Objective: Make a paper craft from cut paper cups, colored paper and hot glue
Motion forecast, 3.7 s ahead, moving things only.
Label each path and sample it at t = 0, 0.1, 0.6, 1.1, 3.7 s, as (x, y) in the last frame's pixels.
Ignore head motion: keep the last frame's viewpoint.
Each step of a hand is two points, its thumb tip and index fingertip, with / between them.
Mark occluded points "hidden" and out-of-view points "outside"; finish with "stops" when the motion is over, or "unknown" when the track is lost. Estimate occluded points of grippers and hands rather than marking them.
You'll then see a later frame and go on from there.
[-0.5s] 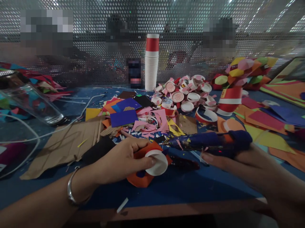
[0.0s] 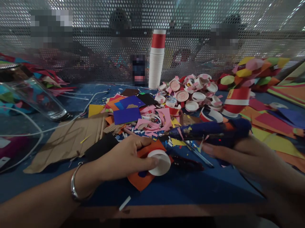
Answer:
orange paper square with white cup base: (152, 165) (153, 164) (153, 158) (158, 145) (142, 135)
blue hot glue gun: (215, 133) (208, 126) (173, 126) (184, 118) (188, 129)
left hand: (160, 161)/(160, 160) (161, 161)/(159, 160) (163, 154)/(157, 153) (155, 146)/(160, 137) (144, 139)/(122, 138)
right hand: (196, 143)/(212, 159) (191, 138)/(199, 151) (160, 147)/(159, 137) (167, 135)/(167, 127) (177, 134)/(176, 139)

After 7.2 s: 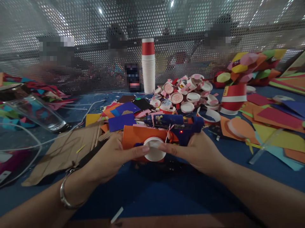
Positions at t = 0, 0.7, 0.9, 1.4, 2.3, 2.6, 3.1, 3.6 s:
orange paper square with white cup base: (149, 146) (151, 134) (150, 133) (145, 134) (131, 124) (130, 127) (131, 130) (133, 132)
blue hot glue gun: (177, 124) (190, 117) (187, 117) (184, 122) (189, 120) (185, 123) (182, 124) hidden
left hand: (153, 146)/(152, 147) (164, 145)/(159, 129) (163, 143)/(159, 130) (153, 135)/(153, 129) (136, 123)/(134, 123) (136, 126)/(133, 122) (137, 127)/(136, 124) (142, 131)/(139, 127)
right hand: (153, 147)/(152, 133) (163, 131)/(168, 136) (161, 132)/(167, 138) (155, 141)/(153, 129) (166, 131)/(175, 142) (166, 133)/(165, 135) (165, 135)/(182, 153) unknown

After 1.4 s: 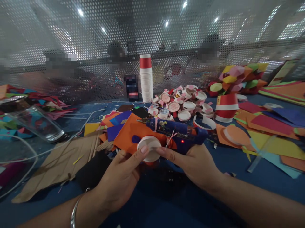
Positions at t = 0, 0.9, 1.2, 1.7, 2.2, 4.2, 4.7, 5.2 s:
orange paper square with white cup base: (144, 143) (130, 133) (129, 136) (130, 139) (132, 141) stops
blue hot glue gun: (180, 131) (185, 129) (182, 132) (180, 133) hidden (177, 138) stops
left hand: (151, 144)/(151, 138) (135, 132)/(133, 132) (135, 135)/(132, 131) (136, 137)/(135, 133) (141, 140)/(138, 136) (145, 150)/(136, 133) (144, 149)/(134, 133) (146, 149)/(135, 129)
right hand: (153, 150)/(152, 138) (165, 140)/(174, 151) (164, 141)/(163, 144) (164, 144)/(181, 162) unknown

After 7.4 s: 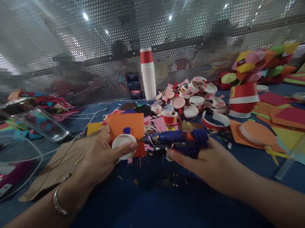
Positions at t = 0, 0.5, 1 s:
left hand: (140, 145)/(127, 130) (137, 138)/(129, 125) (136, 133)/(131, 129)
right hand: (168, 149)/(164, 154) (168, 149)/(169, 160) (169, 144)/(192, 170)

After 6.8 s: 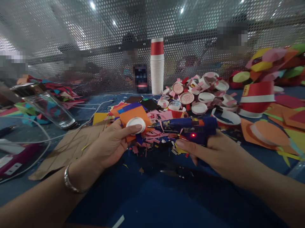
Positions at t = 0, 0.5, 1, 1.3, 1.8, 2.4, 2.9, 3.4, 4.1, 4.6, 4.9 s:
orange paper square with white cup base: (136, 123) (134, 124) (140, 133) (144, 139) stops
blue hot glue gun: hidden (188, 125) (197, 118) (197, 117) (191, 124) (178, 120) (181, 122) (190, 129) (192, 131) (192, 132) (194, 138)
translucent glue stick: (296, 170) (296, 170) (296, 170) (296, 170) (296, 170) outside outside (276, 143) (292, 152) (302, 153) outside
left hand: (142, 126)/(138, 117) (138, 121)/(132, 119) unknown

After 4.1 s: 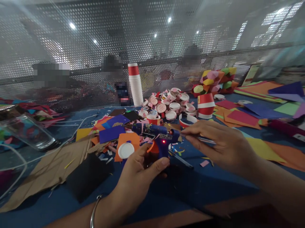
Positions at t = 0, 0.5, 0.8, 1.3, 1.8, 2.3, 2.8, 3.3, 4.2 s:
blue hot glue gun: (160, 136) (160, 136) (162, 140) (160, 137) (157, 132) (147, 128) (148, 128) (139, 124) (164, 127)
translucent glue stick: (204, 139) (206, 139) (209, 141) (208, 142) (206, 137) (197, 128) (201, 128) (202, 98) (202, 132)
left hand: (171, 156)/(166, 150) (171, 158)/(164, 151) (173, 161)/(166, 157) (172, 158)/(165, 152) (169, 153)/(163, 148) (159, 143)/(153, 145) (159, 142)/(156, 145) (148, 136)/(145, 139) (149, 140)/(143, 158)
right hand: (189, 137)/(183, 136) (192, 138)/(186, 137) (193, 138)/(188, 138) (191, 139)/(185, 139) (193, 139)/(186, 133) (248, 147)/(242, 136) (226, 144)/(222, 135) (177, 152)/(172, 148) (157, 130)/(151, 137)

